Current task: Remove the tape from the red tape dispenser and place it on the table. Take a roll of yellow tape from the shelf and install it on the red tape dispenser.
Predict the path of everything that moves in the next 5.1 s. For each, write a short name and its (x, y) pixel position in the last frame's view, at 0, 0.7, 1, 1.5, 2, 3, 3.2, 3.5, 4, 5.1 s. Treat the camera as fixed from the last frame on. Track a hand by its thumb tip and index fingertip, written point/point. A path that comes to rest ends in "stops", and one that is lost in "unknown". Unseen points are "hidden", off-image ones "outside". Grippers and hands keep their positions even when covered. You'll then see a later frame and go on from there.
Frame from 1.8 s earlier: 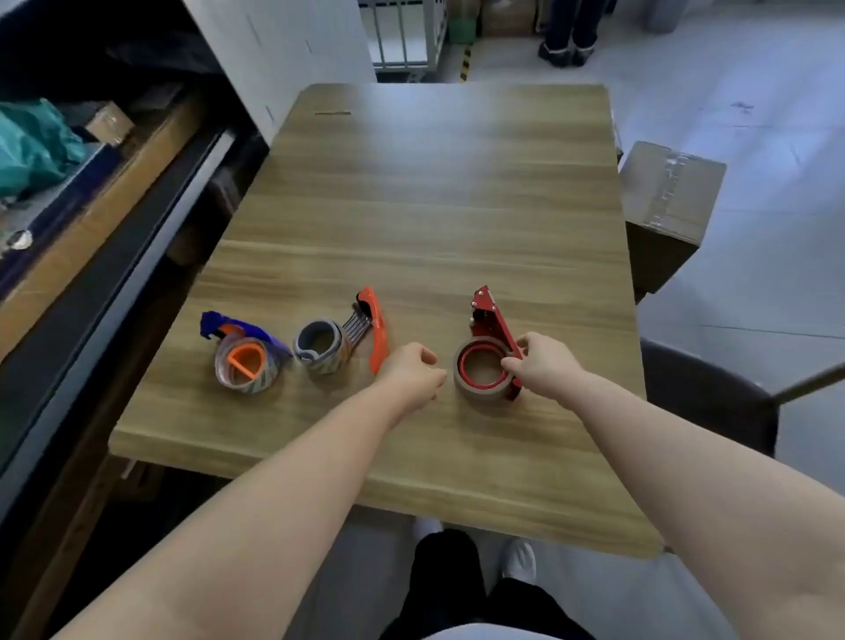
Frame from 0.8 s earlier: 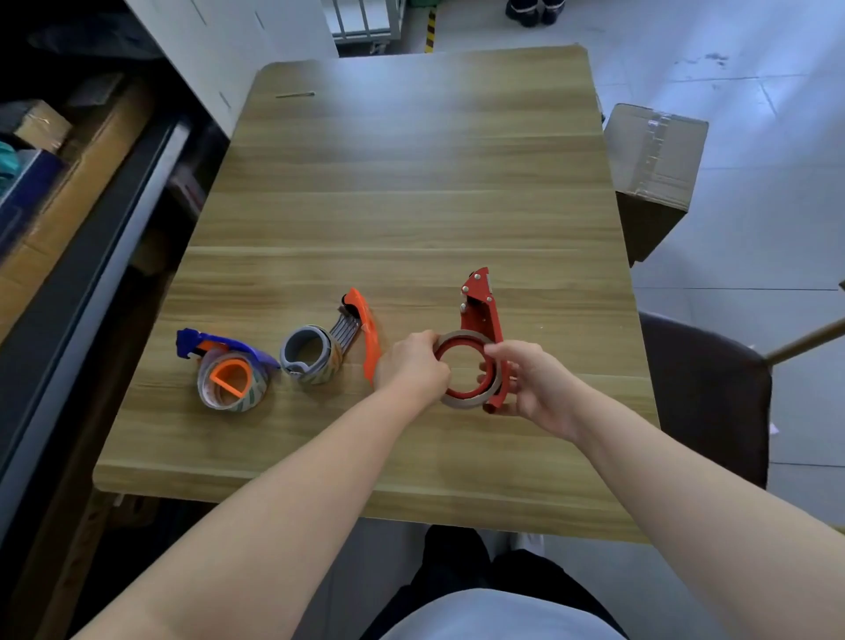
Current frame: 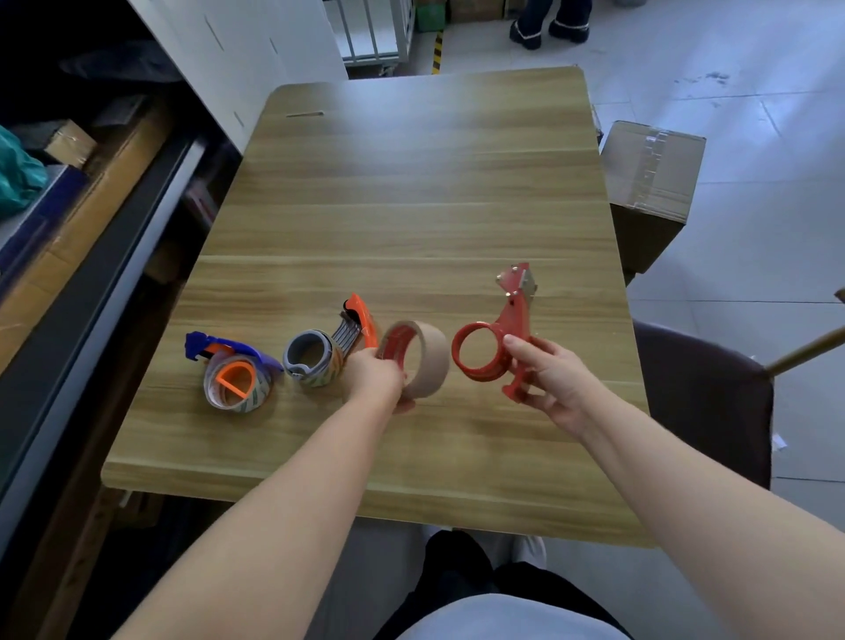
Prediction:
red tape dispenser: (508, 327) (504, 316) (428, 333) (228, 508) outside hidden hidden hidden hidden hidden
brown tape roll: (413, 359) (451, 408) (465, 413) stops
left hand: (393, 373)/(401, 362) (409, 402)/(416, 399) (338, 344)/(371, 358) (113, 588)/(152, 568) unknown
right hand: (500, 343)/(511, 339) (513, 370)/(507, 335) (439, 381)/(433, 354) (233, 560)/(243, 529) unknown

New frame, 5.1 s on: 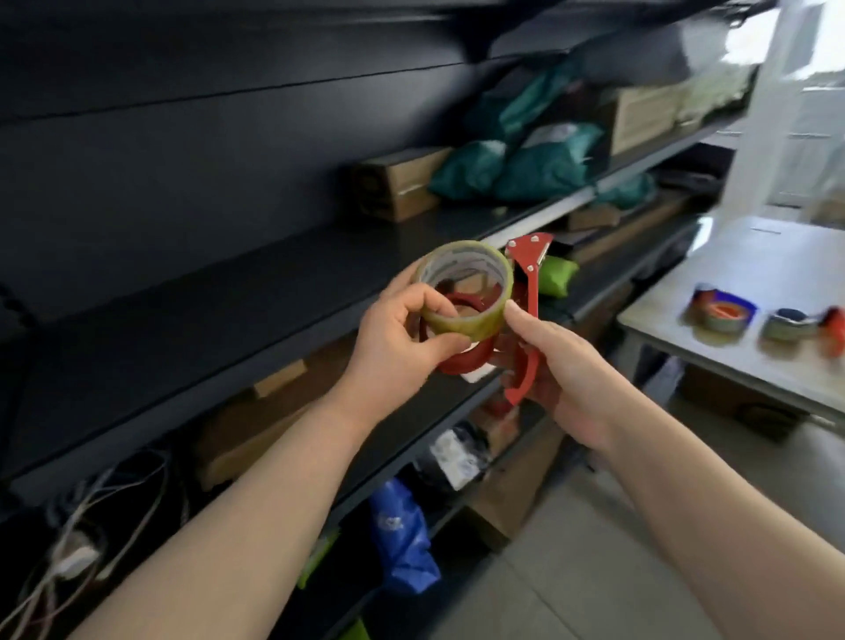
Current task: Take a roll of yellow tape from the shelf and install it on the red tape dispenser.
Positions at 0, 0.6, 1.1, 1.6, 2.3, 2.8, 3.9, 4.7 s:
red tape dispenser: (520, 306) outside outside outside outside outside outside outside
yellow tape roll: (463, 290) (798, 326) outside outside outside outside outside outside
left hand: (470, 346)/(456, 326) (829, 323)/(775, 291) (835, 260)/outside outside outside outside outside outside
right hand: (500, 305)/(481, 325) (844, 341)/(841, 345) outside outside outside outside outside outside

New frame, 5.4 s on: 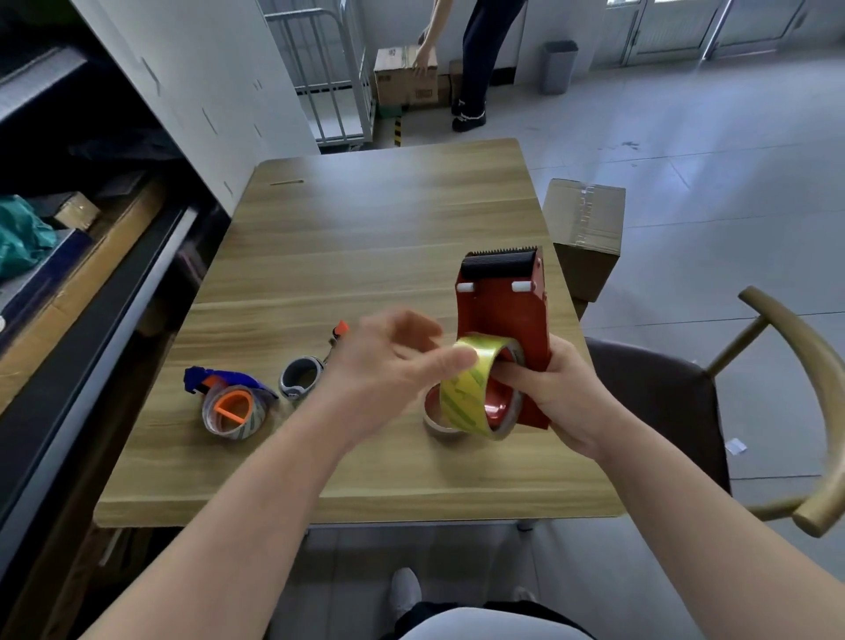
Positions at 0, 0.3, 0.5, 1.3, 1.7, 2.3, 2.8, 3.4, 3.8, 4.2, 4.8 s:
red tape dispenser: (508, 323) (505, 326) (499, 327) (500, 301) (502, 314) (513, 308) (512, 313) (486, 314) (502, 311) (500, 312) (494, 301)
yellow tape roll: (481, 385) (479, 390) (474, 396) (462, 343) (434, 296) (468, 333) (466, 357) (464, 375) (466, 361) (465, 361) (457, 354)
left hand: (484, 355)/(455, 337) (463, 336)/(465, 324) (467, 329)/(464, 322) (436, 305)/(438, 319) (411, 290)/(416, 283) (463, 378)/(483, 325) (438, 344)/(445, 345) (462, 360)/(441, 347) (459, 386)/(424, 358) (468, 373)/(427, 345) (428, 326)/(417, 296)
right hand: (487, 367)/(482, 342) (484, 372)/(477, 346) (481, 374)/(473, 352) (497, 324)/(477, 323) (518, 297)/(478, 318) (495, 326)/(472, 324) (491, 372)/(480, 324) (479, 371)/(475, 314) (479, 368)/(478, 321) (482, 368)/(477, 319) (482, 360)/(466, 311)

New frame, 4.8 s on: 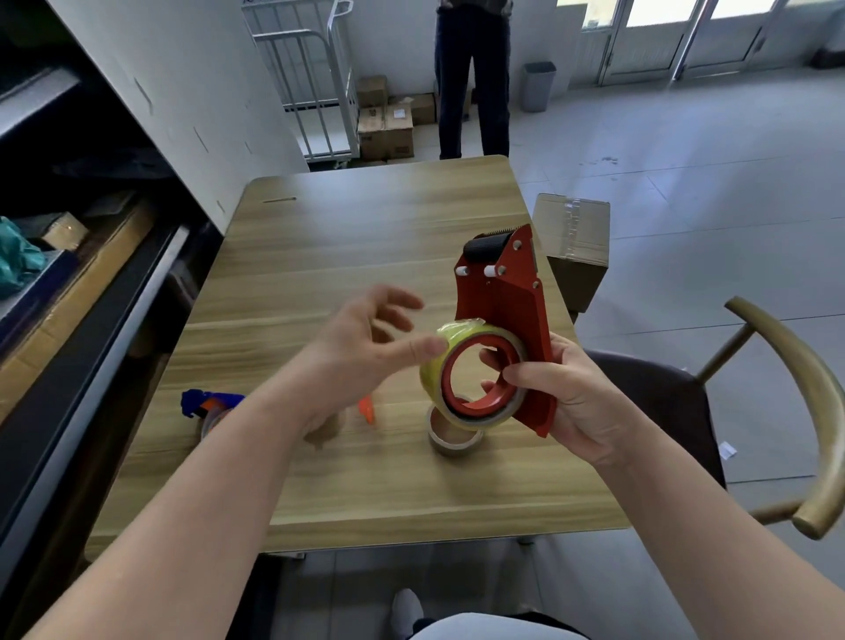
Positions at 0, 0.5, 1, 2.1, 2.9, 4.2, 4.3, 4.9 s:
red tape dispenser: (510, 321) (506, 319) (518, 302) (492, 297) (509, 317) (523, 321) (513, 329) (559, 321)
yellow tape roll: (474, 373) (474, 385) (483, 366) (435, 341) (449, 315) (476, 359) (470, 386) (510, 368)
left hand: (451, 348)/(434, 317) (451, 326)/(467, 326) (441, 290)/(445, 294) (411, 327)/(419, 324) (425, 334)/(418, 313) (483, 309)/(477, 312) (504, 318)/(496, 320) (488, 404)/(478, 329)
right hand: (501, 380)/(481, 330) (498, 384)/(471, 340) (512, 372)/(480, 334) (498, 339)/(486, 310) (500, 322)/(483, 331) (502, 365)/(491, 335) (504, 372)/(482, 345) (535, 382)/(502, 340)

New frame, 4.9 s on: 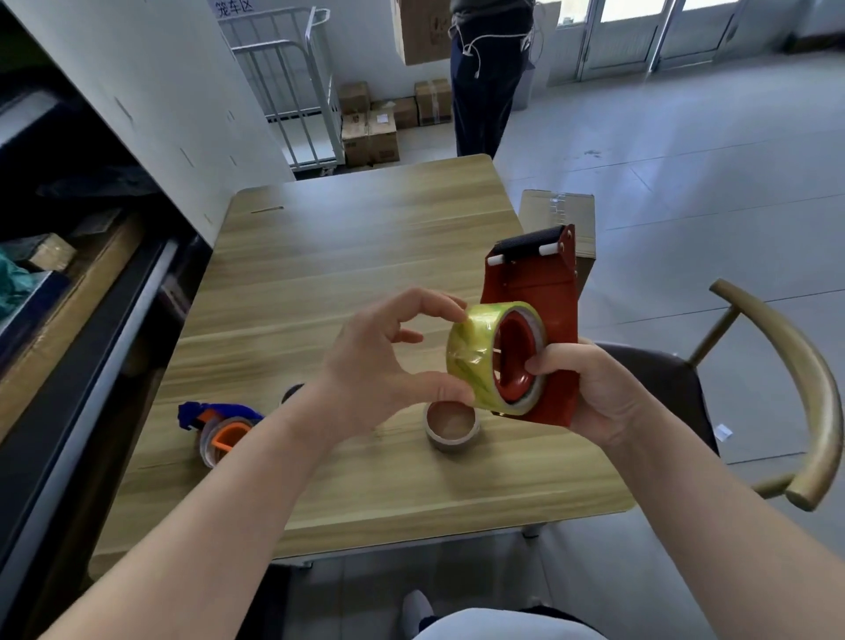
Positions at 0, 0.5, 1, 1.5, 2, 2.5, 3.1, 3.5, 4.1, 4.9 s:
red tape dispenser: (541, 310) (522, 336) (502, 357) (479, 371) (495, 363) (479, 375) (490, 401) (467, 394) (459, 381) (474, 405)
yellow tape roll: (496, 358) (489, 386) (494, 432) (511, 455) (518, 446) (531, 459) (490, 476) (437, 439) hidden hidden
left hand: (476, 393)/(464, 322) (464, 338)/(459, 343) (453, 292)/(448, 302) (447, 232)/(434, 245) (427, 242)/(430, 250) (440, 246)/(441, 255) (483, 285)/(481, 276) (428, 302)/(446, 268) (417, 288)/(412, 238) (383, 244)/(355, 215)
right hand: (522, 371)/(488, 332) (499, 395)/(474, 357) (493, 424)/(469, 389) (494, 439)/(463, 409) (501, 420)/(468, 395) (507, 429)/(475, 411) (491, 382)/(440, 388) (465, 405)/(441, 349) (448, 387)/(461, 339) (462, 412)/(461, 353)

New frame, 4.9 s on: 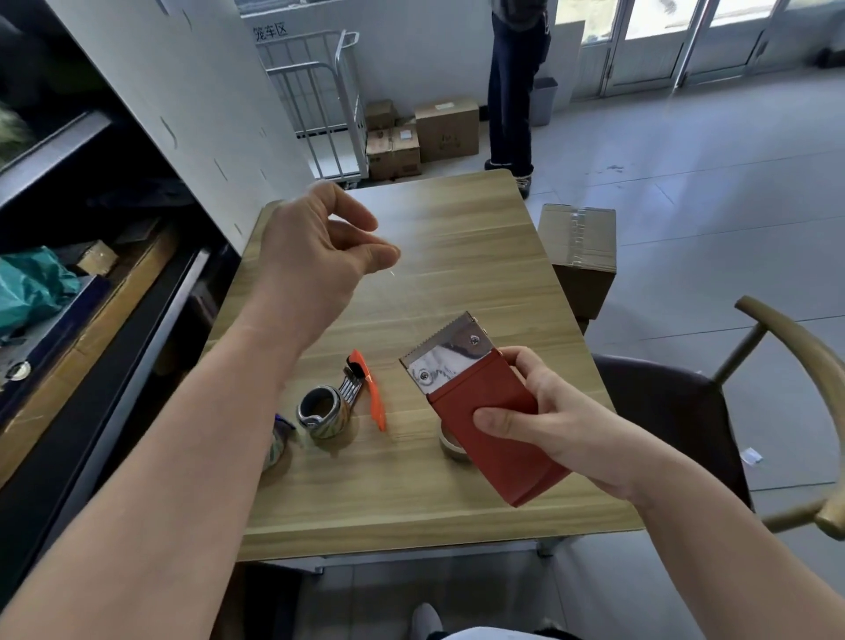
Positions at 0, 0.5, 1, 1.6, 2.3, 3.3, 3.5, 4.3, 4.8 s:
red tape dispenser: (486, 409) (500, 404) (489, 419) (507, 407) (500, 342) (499, 369) (495, 365) (485, 363) (493, 359)
left hand: (402, 253)/(377, 226) (441, 272)/(423, 236) (405, 237)/(383, 215) (499, 327)/(508, 273) (532, 407)/(519, 419) (467, 323)/(465, 329) (472, 330)/(469, 333) (459, 333)/(460, 341) (451, 334)/(442, 335)
right hand: (474, 415)/(474, 359) (486, 404)/(491, 354) (483, 429)/(475, 369) (482, 392)/(487, 362) (494, 328)/(474, 340) (476, 383)/(484, 332) (473, 355)/(480, 328) (494, 326)/(451, 341) (484, 345)/(476, 331)

